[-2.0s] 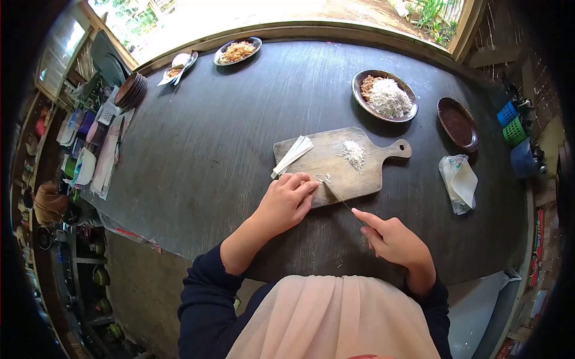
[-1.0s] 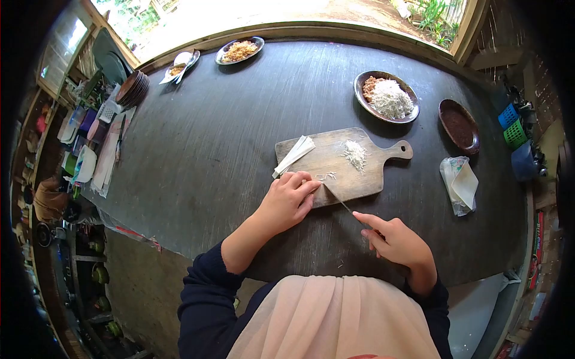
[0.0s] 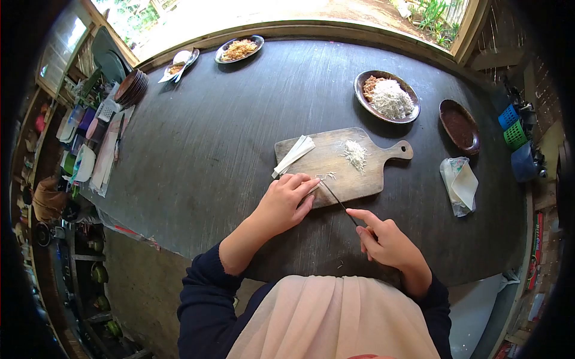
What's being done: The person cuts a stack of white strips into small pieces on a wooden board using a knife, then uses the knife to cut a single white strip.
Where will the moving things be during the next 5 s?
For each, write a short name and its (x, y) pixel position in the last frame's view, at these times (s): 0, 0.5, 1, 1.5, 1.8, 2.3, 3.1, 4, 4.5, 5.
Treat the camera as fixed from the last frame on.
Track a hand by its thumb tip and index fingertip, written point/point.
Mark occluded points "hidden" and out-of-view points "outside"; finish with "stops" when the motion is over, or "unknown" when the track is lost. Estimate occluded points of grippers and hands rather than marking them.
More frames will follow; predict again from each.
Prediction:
right hand: (360, 233)/(349, 213) (360, 230)/(349, 212) (360, 229)/(347, 212) (360, 229)/(347, 211) (361, 229)/(347, 211) (362, 228)/(349, 211) (363, 220)/(350, 207) (365, 225)/(351, 211) (370, 228)/(356, 213) (362, 228)/(349, 213)

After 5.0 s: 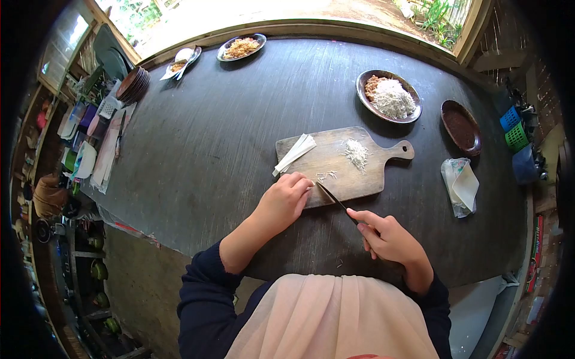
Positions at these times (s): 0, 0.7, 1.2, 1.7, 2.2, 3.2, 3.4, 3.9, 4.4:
right hand: (362, 228)/(349, 212) (360, 220)/(349, 202) (358, 228)/(348, 210) (354, 236)/(345, 217) (354, 237)/(344, 218) (356, 235)/(345, 219) (355, 233)/(345, 216) stops

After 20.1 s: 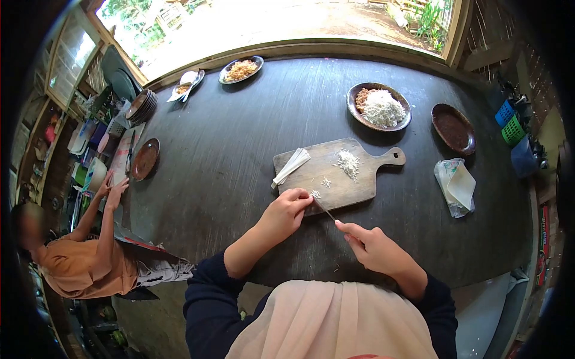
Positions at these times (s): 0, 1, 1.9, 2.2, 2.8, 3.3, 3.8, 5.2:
kitchen knife: (334, 220) (340, 213) (350, 220) (351, 219) (352, 214) (348, 214) (344, 214) (336, 214)
right hand: (348, 239)/(339, 225) (351, 230)/(340, 216) (361, 232)/(349, 218) (363, 230)/(348, 217) (366, 218)/(349, 209) (361, 217)/(345, 209) (358, 224)/(340, 212) (355, 230)/(337, 216)

